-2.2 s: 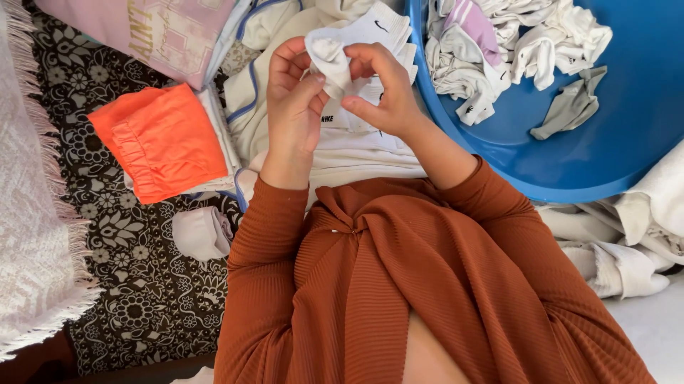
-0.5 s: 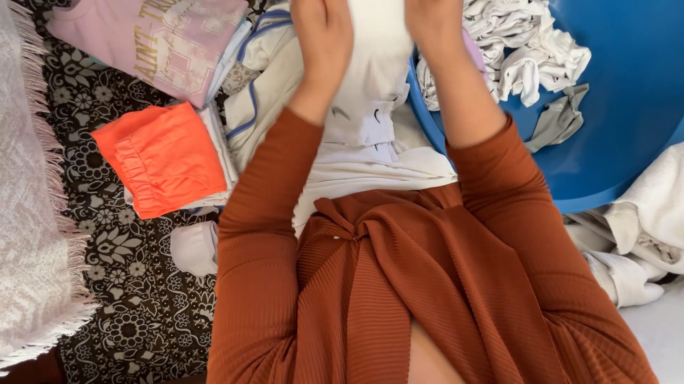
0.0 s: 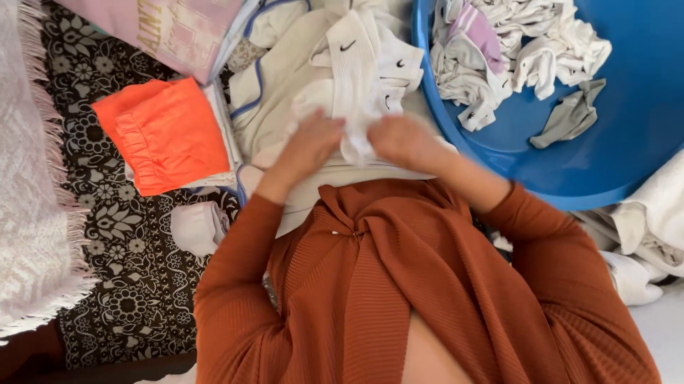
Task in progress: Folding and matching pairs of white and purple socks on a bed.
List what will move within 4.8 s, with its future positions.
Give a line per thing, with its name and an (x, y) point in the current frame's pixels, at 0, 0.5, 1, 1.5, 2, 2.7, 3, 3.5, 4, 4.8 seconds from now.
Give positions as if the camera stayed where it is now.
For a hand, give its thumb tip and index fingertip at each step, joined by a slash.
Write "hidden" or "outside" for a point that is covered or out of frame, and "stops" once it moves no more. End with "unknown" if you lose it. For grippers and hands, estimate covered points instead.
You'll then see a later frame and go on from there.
pair of white Nike socks: (355, 85) (351, 80) (348, 71) (345, 70) (347, 61) (358, 59) (349, 59) (352, 64) (367, 32) (377, 58)
left hand: (339, 138)/(343, 132) (335, 113)/(333, 116) (352, 104)/(336, 96) (352, 96)/(340, 103) (345, 90)/(333, 103) (321, 90)/(333, 84) (336, 77)/(341, 50) (341, 71)/(330, 54) (339, 72)/(320, 54) (341, 75)/(335, 78)
right hand: (378, 143)/(375, 137) (371, 107)/(373, 104) (376, 83)/(379, 81) (345, 35)/(360, 30) (366, 71)/(372, 54) (368, 45)/(366, 44) (357, 37)/(349, 42) (362, 36)/(351, 38) (366, 56)/(377, 33) (371, 81)/(391, 48)

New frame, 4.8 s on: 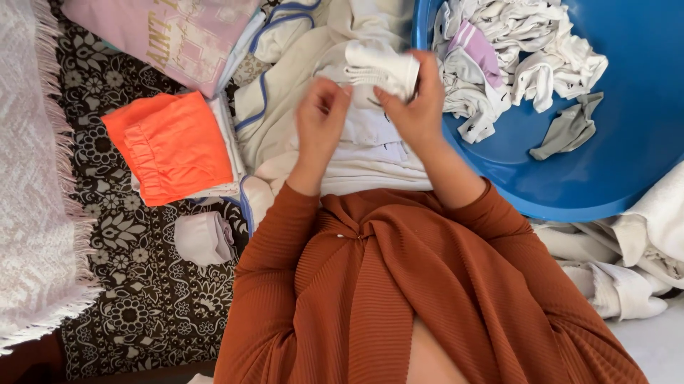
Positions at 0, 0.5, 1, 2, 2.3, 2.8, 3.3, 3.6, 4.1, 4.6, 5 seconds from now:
pair of white Nike socks: (381, 70) (370, 78) (366, 84) (354, 178) (375, 119) (369, 99) (348, 91) (401, 85) (522, 160) (530, 128) (530, 128)
white Nike sock: hidden hidden hidden hidden hidden hidden hidden hidden hidden (480, 73) (491, 57)
left hand: (346, 86)/(340, 89) (362, 101)/(359, 95) (367, 106)/(367, 99) (399, 142)/(401, 142) (357, 115)/(369, 99) (343, 92)/(332, 89) (325, 89)/(317, 84) (351, 89)/(345, 78) (285, 90)/(282, 76) (299, 96)/(297, 82) (317, 94)/(317, 78)
right hand: (375, 92)/(394, 61) (378, 103)/(383, 69) (379, 109)/(380, 77) (392, 188)/(360, 171) (398, 115)/(371, 102) (366, 98)/(365, 88) (431, 67)/(437, 53) (415, 85)/(421, 76) (544, 143)/(556, 138) (462, 101)/(470, 86) (504, 47)/(504, 38)

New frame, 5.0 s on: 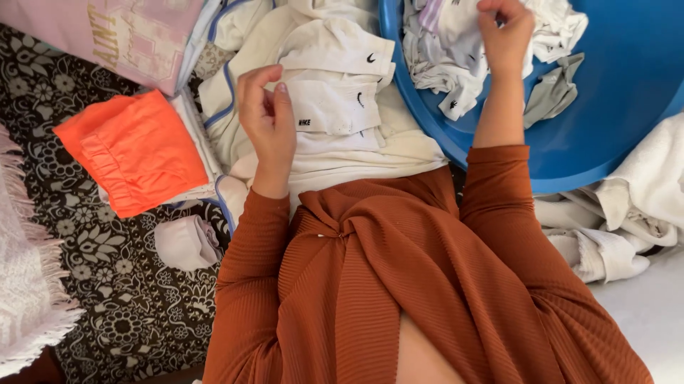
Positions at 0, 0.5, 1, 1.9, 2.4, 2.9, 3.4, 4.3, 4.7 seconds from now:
white Nike sock: (466, 30) (340, 100) (318, 111) (344, 126) stops
white sock with black emblem: hidden hidden hidden (461, 86) (455, 67) (369, 98) (339, 75) (335, 79) (324, 76)
left hand: (283, 85)/(281, 68) (324, 70)/(323, 56) (240, 98)/(242, 88) (256, 117)/(247, 111) (279, 106)/(272, 93) (333, 93)/(333, 81) (273, 71)/(271, 77) (310, 111)/(307, 111) (291, 98)/(288, 97)
right hand: (480, 16)/(480, 7) (378, 116)/(357, 92) (390, 86)/(387, 84) (472, 81)/(472, 81) (469, 58)/(474, 52) (402, 105)/(383, 67) (389, 61)/(387, 61) (377, 71)/(382, 63) (336, 101)/(330, 88)

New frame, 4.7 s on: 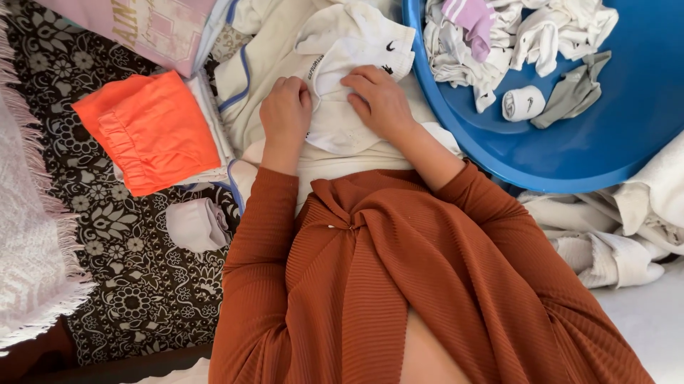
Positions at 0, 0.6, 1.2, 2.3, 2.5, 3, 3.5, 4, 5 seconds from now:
white sock with black emblem: (340, 70) (331, 70) (339, 75) (342, 75) (369, 73) (317, 93) (317, 93) (317, 93) hidden
white Nike sock: hidden hidden hidden hidden hidden (462, 19) (463, 24) (360, 88) (343, 63)
left hand: (305, 91)/(302, 91) (265, 71)/(270, 64) (279, 59)/(288, 78) (264, 57)/(269, 56) (278, 65)/(281, 66) (294, 77)/(289, 69) (391, 95)/(374, 35) (341, 73)/(361, 71) (236, 57)/(246, 49)
right hand: (351, 98)/(346, 84) (353, 98)/(347, 84) (389, 70)/(398, 70) (387, 80)/(387, 49) (426, 59)/(430, 25) (473, 42)/(473, 25) (611, 49)/outside (398, 56)/(389, 49) (448, 33)/(442, 31)

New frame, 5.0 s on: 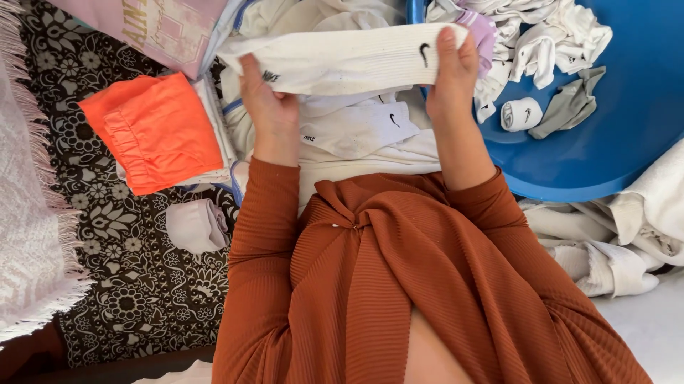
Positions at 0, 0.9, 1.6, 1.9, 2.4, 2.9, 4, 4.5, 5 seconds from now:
white Nike sock: (356, 128) (342, 128) (333, 130) (339, 75) (344, 73) (351, 46) (382, 73) (341, 74) (352, 65)
white Nike sock: (344, 61) (346, 82) (346, 82) (345, 85) (344, 90) (348, 61) (382, 82) (339, 79) (351, 68)
left hand: (238, 54)/(249, 47) (290, 129)/(277, 116) (231, 115)/(240, 107) (263, 58)/(253, 51) (289, 68)/(285, 77) (259, 40)/(258, 37) (364, 86)/(357, 65) (348, 127)/(350, 110) (342, 86)/(330, 52)
right hand: (447, 31)/(441, 29) (396, 126)/(404, 110) (423, 96)/(418, 97) (419, 42)/(428, 49) (402, 68)/(417, 57) (439, 27)/(438, 25) (413, 53)/(415, 52) (347, 61)/(359, 47) (365, 76)/(359, 37)

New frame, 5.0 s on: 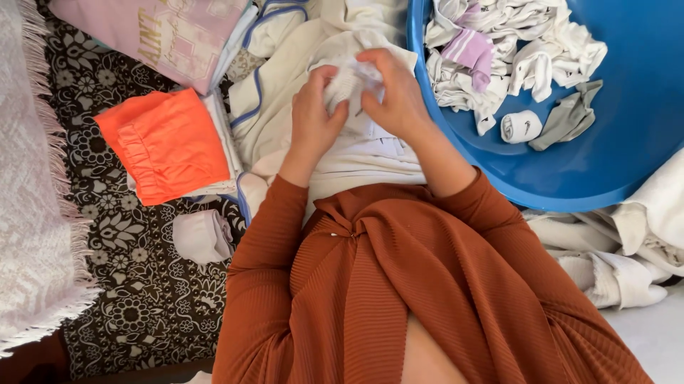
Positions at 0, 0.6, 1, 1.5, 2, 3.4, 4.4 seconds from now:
white Nike sock: (353, 83) (362, 79) (363, 81) (368, 83) (355, 149) (409, 112) (524, 135)
white Nike sock: (353, 85) (361, 81) (363, 83) (368, 86) (354, 149) (409, 113) (524, 135)
purple sock with white stripes: (469, 53) (469, 53) (469, 53) (469, 53) (469, 53) (469, 53) (469, 39)
left hand: (345, 102)/(333, 70) (348, 87)/(347, 82) (360, 95)/(360, 86) (358, 103)/(360, 101) (338, 107)/(341, 110) (383, 109)/(371, 100) (333, 89)/(330, 85)
right hand: (366, 93)/(360, 57) (365, 100)/(372, 63) (369, 97)/(372, 61) (373, 106)/(373, 72) (369, 159)/(361, 151) (419, 118)/(422, 99) (461, 77)/(467, 55)

